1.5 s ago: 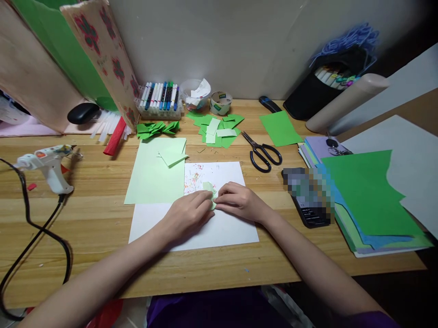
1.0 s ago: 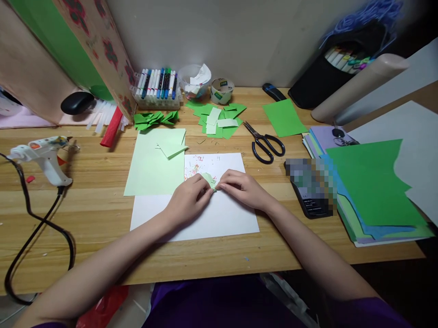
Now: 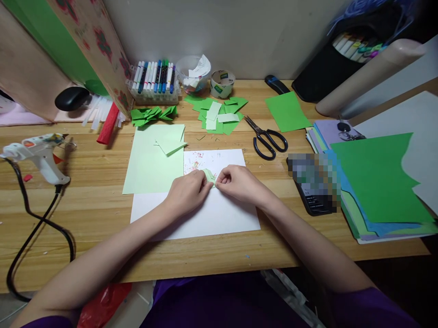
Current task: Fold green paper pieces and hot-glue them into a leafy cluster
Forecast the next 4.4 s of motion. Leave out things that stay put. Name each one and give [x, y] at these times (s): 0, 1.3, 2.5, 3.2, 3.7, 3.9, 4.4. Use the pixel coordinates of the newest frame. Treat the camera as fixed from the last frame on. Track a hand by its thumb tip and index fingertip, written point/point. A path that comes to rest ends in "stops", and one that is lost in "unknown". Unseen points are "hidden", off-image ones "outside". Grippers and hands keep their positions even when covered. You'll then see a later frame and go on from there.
left hand: [210, 184]/[203, 188] [209, 178]/[212, 179] [203, 186]/[214, 178] [203, 204]/[214, 185] [200, 205]/[213, 183] [198, 205]/[214, 186] [199, 205]/[213, 187]
right hand: [219, 183]/[219, 188] [213, 179]/[215, 180] [216, 187]/[210, 189] [217, 190]/[213, 190] [213, 185]/[214, 183] [212, 183]/[216, 182] [216, 180]/[217, 179]

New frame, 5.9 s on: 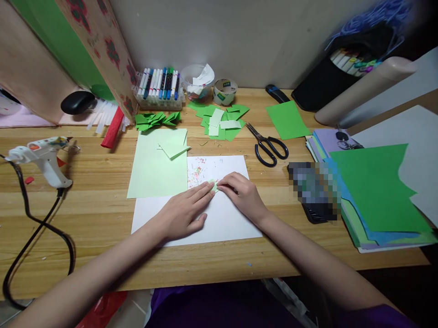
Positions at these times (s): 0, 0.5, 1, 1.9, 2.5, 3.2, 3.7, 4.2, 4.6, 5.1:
small pale green folded paper piece: [214, 186] [214, 187] [212, 186] [220, 174] [224, 171] [224, 172] [222, 176] [226, 173] stops
left hand: [203, 214]/[217, 193] [203, 216]/[216, 193] [204, 217]/[216, 197] [218, 178]/[217, 171] [228, 169]/[221, 160] [232, 174]/[224, 181] [234, 179]/[223, 184] [235, 180]/[227, 184] [235, 182]/[228, 179] [232, 177]/[225, 165]
right hand: [221, 186]/[218, 188] [220, 188]/[210, 181] [221, 188]/[208, 180] [228, 174]/[227, 177] [231, 168]/[230, 169] [232, 171]/[232, 173] [229, 175]/[231, 178] [233, 172]/[234, 175] [233, 172]/[235, 174] [233, 169]/[233, 171]

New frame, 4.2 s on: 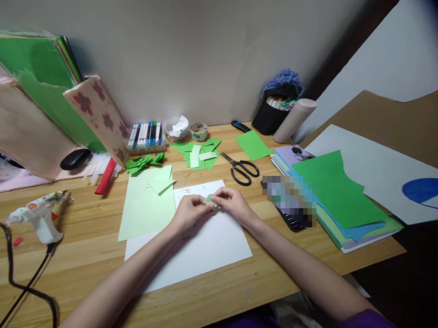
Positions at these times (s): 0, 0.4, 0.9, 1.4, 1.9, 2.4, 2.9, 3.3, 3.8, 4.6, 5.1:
small pale green folded paper piece: [210, 200] [211, 200] [211, 198] [208, 199] [213, 178] [211, 174] [218, 171] stops
pale green paper triangle: [162, 187] [162, 187] [162, 187] [162, 187] [164, 184] [162, 187] [163, 187] [179, 187] [191, 194] [194, 185] [198, 185]
pale green paper triangle: hidden hidden hidden hidden hidden hidden [160, 175] [160, 175] [152, 182] [178, 157] [203, 156]
left hand: [215, 204]/[211, 210] [216, 207]/[211, 205] [213, 203]/[206, 193] [213, 206]/[205, 193] [165, 179]/[163, 177] [158, 183]/[150, 179] [157, 187]/[153, 181] [170, 184]/[171, 187] [157, 190]/[148, 182] [186, 162]/[186, 170] [164, 172]/[163, 175]
right hand: [212, 198]/[215, 201] [212, 198]/[215, 199] [212, 195]/[214, 197] [210, 199]/[211, 200] [216, 173]/[214, 175] [215, 174]/[210, 174] [218, 174]/[214, 174] [194, 199]/[188, 183] [199, 196]/[193, 186] [192, 189]/[194, 184] [198, 192]/[199, 187]

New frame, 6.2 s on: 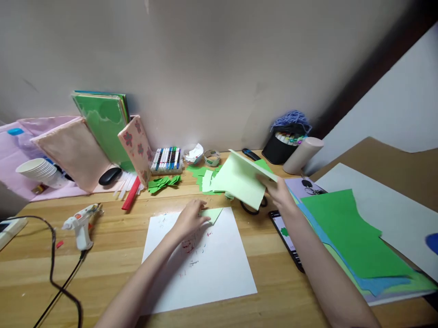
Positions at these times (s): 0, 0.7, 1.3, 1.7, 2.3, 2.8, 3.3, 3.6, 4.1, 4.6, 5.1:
large pale green paper sheet: [242, 179] [259, 176] stops
pale green paper triangle: [214, 215] [213, 190] stops
white hot glue gun: [81, 224] [81, 224] [108, 220] [192, 202] [100, 221] [93, 223] stops
bright green folded paper heart: hidden hidden hidden hidden hidden hidden hidden hidden hidden [163, 195] [150, 198]
left hand: [210, 217]/[208, 208] [181, 194]/[178, 186] [96, 250]/[103, 241] [140, 204]/[144, 210] [90, 252]/[91, 245] [105, 236]/[108, 228] [144, 214]/[146, 206] [140, 208]/[137, 196] [161, 201]/[161, 190] [164, 200]/[163, 189] [150, 200]/[157, 199]
right hand: [254, 176]/[255, 176] [217, 184]/[224, 168] [86, 239]/[92, 229] [181, 212]/[174, 214] [82, 240]/[94, 229] [121, 207]/[121, 206] [157, 190]/[155, 189] [158, 184]/[153, 181] [172, 196]/[166, 187] [171, 188]/[170, 187] [171, 190]/[174, 184]

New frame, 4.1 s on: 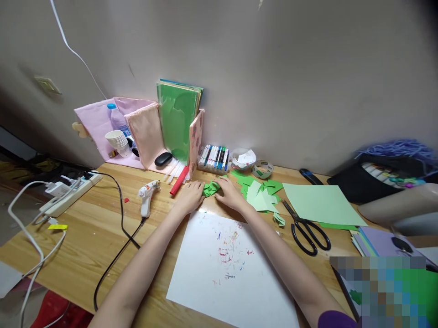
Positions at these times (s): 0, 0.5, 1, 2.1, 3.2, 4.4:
bright green folded paper heart: hidden [207, 190] [201, 190] [203, 202] [202, 204] [204, 216]
bright green folded paper heart: hidden [215, 189] [220, 191] [215, 203] [214, 204] [212, 229]
left hand: [205, 195]/[206, 185] [208, 196]/[208, 184] [202, 193]/[205, 194] [206, 206]/[211, 206] [206, 209]/[209, 210] [212, 222]/[209, 231]
right hand: [216, 194]/[212, 184] [216, 186]/[215, 184] [227, 191]/[227, 185] [218, 204]/[222, 201] [217, 205]/[217, 201] [221, 230]/[211, 231]

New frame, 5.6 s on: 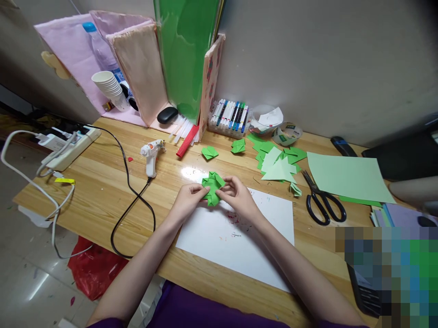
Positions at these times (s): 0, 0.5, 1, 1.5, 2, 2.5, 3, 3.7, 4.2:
white hot glue gun: [151, 154] [151, 154] [151, 153] [231, 175] [228, 187] [226, 188] [225, 188] [225, 188] [241, 171]
bright green folded paper heart: [209, 185] [195, 182] [118, 187] [165, 161] [199, 165] [200, 169] [200, 168] [197, 165] [199, 164]
bright green folded paper heart: [214, 196] [198, 197] [129, 201] [170, 175] [201, 177] stops
left hand: [214, 188]/[212, 195] [196, 188]/[193, 197] [119, 196]/[124, 201] [165, 166]/[164, 175] [198, 170]/[195, 177] [199, 174]/[197, 181] [199, 175]/[197, 182] [197, 171]/[195, 178] [200, 169]/[196, 177]
right hand: [218, 191]/[220, 183] [215, 173]/[209, 176] [142, 165]/[151, 155] [225, 188]/[216, 191] [226, 202]/[224, 205] [224, 201]/[223, 199] [224, 201]/[225, 203] [224, 204]/[223, 201] [234, 181]/[237, 174]

